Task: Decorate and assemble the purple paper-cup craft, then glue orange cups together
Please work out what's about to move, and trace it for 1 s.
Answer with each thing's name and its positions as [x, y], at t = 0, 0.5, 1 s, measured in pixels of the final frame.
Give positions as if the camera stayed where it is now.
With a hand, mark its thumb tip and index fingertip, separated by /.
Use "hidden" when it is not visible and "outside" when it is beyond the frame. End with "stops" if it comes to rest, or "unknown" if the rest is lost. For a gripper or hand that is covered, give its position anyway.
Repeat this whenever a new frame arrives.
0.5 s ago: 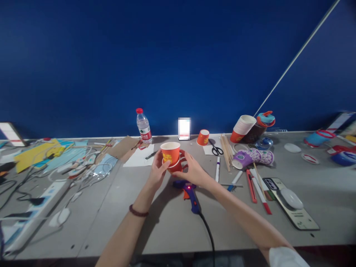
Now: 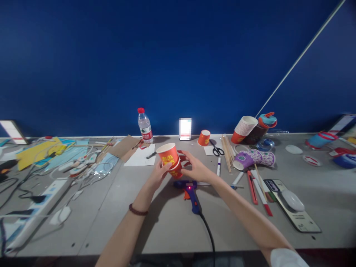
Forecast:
stacked orange paper cups: [170, 160] [162, 155] [163, 156]
left hand: [172, 162]/[174, 156] [171, 161]/[162, 152] [166, 163]/[161, 151]
right hand: [181, 170]/[177, 151] [192, 189]/[205, 197] [188, 194]/[197, 204]

